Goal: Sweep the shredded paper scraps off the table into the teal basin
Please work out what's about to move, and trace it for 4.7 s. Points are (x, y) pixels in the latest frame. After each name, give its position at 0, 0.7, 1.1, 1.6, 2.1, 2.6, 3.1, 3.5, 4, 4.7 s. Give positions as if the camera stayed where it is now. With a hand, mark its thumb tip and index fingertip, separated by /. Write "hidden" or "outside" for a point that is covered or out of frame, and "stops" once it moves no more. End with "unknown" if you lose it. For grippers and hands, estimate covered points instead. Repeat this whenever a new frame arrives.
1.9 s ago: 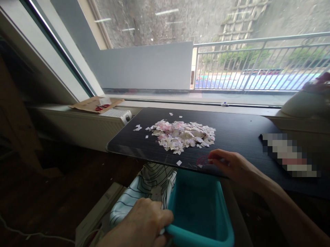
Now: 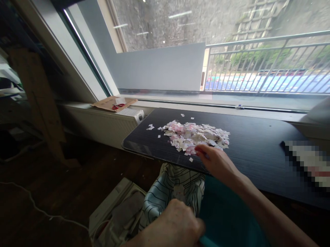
teal plastic basin: (229, 218) (231, 218) (233, 218) (229, 216) (228, 217) (226, 215) (225, 215) (225, 220) (226, 212) (226, 207)
transparent pink protractor: (193, 150) (193, 157) (197, 163) (199, 153) (197, 146) (200, 155) (201, 155) (203, 157) (196, 159) (199, 152)
left hand: outside/(192, 239) outside/(192, 239) outside/(193, 239) outside/(191, 240) (197, 243)/(189, 238) (195, 246)/(187, 238) (191, 244)/(187, 237) (191, 243)/(187, 237) (199, 235)/(193, 230) (200, 219)/(193, 219)
right hand: (200, 153)/(195, 152) (200, 160)/(195, 159) (205, 165)/(200, 164) (206, 156)/(201, 154) (204, 151)/(200, 148) (207, 156)/(202, 153) (207, 156)/(203, 148) (210, 160)/(206, 151) (205, 160)/(199, 154) (208, 154)/(202, 147)

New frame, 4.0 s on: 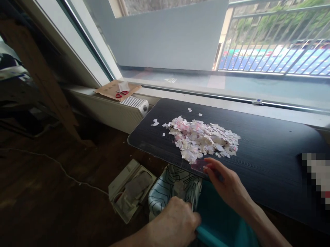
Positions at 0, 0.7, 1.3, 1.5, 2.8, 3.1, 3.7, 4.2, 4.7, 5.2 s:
teal plastic basin: (223, 220) (223, 215) (225, 218) (223, 218) (189, 194) (170, 184) (169, 184) (214, 217) (233, 229) (231, 226)
basin lined with striped bag: (175, 191) (176, 189) (177, 189) (176, 190) (148, 181) (129, 179) (128, 180) (170, 188) (184, 194) (183, 193)
transparent pink protractor: (200, 165) (204, 158) (198, 159) (196, 161) (177, 146) (168, 146) (168, 156) (208, 167) (203, 167) (199, 161)
left hand: (196, 235)/(191, 229) (198, 222)/(192, 220) (199, 225)/(194, 222) (198, 226)/(193, 222) (166, 208)/(164, 207) (147, 197)/(145, 202) (148, 198)/(145, 201) (183, 228)/(180, 227) (201, 239)/(199, 238) (201, 235)/(199, 233)
right hand: (208, 169)/(204, 161) (212, 162)/(207, 153) (206, 163)/(201, 155) (205, 163)/(200, 156) (185, 149)/(181, 146) (175, 147)/(170, 146) (176, 157)/(170, 156) (219, 172)/(215, 166) (213, 174)/(207, 167) (209, 167)/(204, 160)

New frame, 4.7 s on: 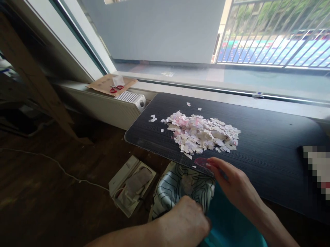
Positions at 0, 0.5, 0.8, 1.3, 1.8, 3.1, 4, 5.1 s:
teal plastic basin: (233, 223) (231, 220) (229, 218) (228, 215) (226, 214) (201, 195) (211, 203) (229, 213)
basin lined with striped bag: (184, 190) (183, 189) (180, 187) (180, 186) (177, 187) (158, 179) (166, 182) (179, 185)
transparent pink protractor: (203, 163) (199, 158) (198, 161) (202, 154) (199, 156) (205, 161) (209, 160) (211, 155)
left hand: (202, 234)/(200, 232) (201, 229)/(199, 228) (198, 226)/(197, 226) (197, 221)/(195, 221) (197, 224)/(194, 221) (176, 207)/(173, 207) (185, 213)/(181, 210) (201, 219)/(195, 214)
right hand: (213, 169)/(207, 163) (209, 163)/(204, 156) (207, 163)/(201, 158) (211, 159)/(206, 153) (208, 158)/(202, 153) (217, 163)/(209, 159) (221, 165)/(213, 159) (221, 158)/(215, 153)

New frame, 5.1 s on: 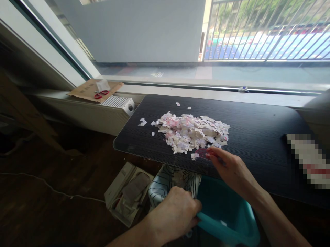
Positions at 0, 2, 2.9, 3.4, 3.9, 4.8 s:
teal plastic basin: (225, 209) (217, 216) (216, 213) (210, 204) (205, 201) (225, 210)
basin lined with striped bag: (174, 188) (173, 196) (173, 188) (168, 185) (162, 183) (175, 188)
transparent pink protractor: (203, 153) (213, 154) (213, 154) (211, 150) (211, 152) (201, 159)
right hand: (213, 156)/(207, 151) (204, 191)/(197, 194) (208, 192)/(197, 189) (214, 154)/(214, 144) (216, 156)/(213, 153) (208, 161)/(203, 160)

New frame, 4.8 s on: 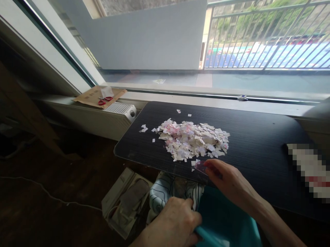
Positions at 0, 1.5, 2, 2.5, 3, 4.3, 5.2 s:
teal plastic basin: (227, 223) (227, 225) (222, 222) (223, 223) (223, 224) (225, 225) (206, 212)
basin lined with striped bag: (175, 197) (177, 198) (171, 194) (171, 195) (172, 195) (174, 196) (158, 192)
transparent pink protractor: (202, 167) (201, 168) (208, 162) (213, 156) (212, 157) (217, 162) (207, 166)
left hand: (196, 239)/(193, 230) (199, 242)/(194, 230) (192, 233)/(188, 227) (193, 233)/(189, 228) (193, 233)/(189, 229) (196, 234)/(191, 228) (182, 221)/(178, 218)
right hand: (209, 170)/(204, 168) (207, 170)/(201, 169) (217, 164)/(211, 162) (218, 159)/(214, 157) (218, 159)/(215, 157) (226, 164)/(221, 160) (216, 173)/(209, 171)

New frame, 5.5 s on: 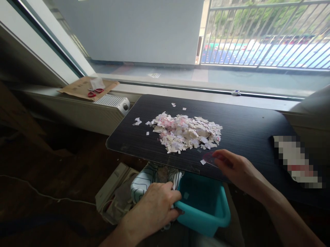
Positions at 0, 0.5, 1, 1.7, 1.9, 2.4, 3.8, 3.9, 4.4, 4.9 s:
teal plastic basin: (202, 202) (219, 211) (229, 217) (228, 215) (221, 212) (192, 197) (199, 201) (201, 202) (208, 205) (225, 216)
basin lined with striped bag: (156, 184) (171, 187) (178, 188) (177, 188) (172, 187) (147, 183) (155, 183) (156, 183) (161, 185) (174, 190)
transparent pink protractor: (210, 158) (211, 155) (201, 152) (197, 157) (188, 146) (188, 149) (215, 159) (218, 157) (211, 160) (200, 163)
left hand: (178, 211)/(174, 208) (191, 221)/(188, 214) (204, 225)/(199, 212) (203, 225)/(197, 212) (194, 221)/(188, 211) (168, 209)/(165, 206) (175, 209)/(173, 209) (176, 210)/(174, 209) (183, 214)/(179, 211) (198, 230)/(193, 218)
right hand: (215, 163)/(210, 161) (217, 159)/(213, 156) (207, 156)/(201, 154) (203, 159)/(199, 158) (193, 150)/(189, 149) (197, 151)/(194, 151) (223, 162)/(220, 161) (224, 161)/(221, 159) (216, 161)/(213, 162) (208, 164)/(206, 166)

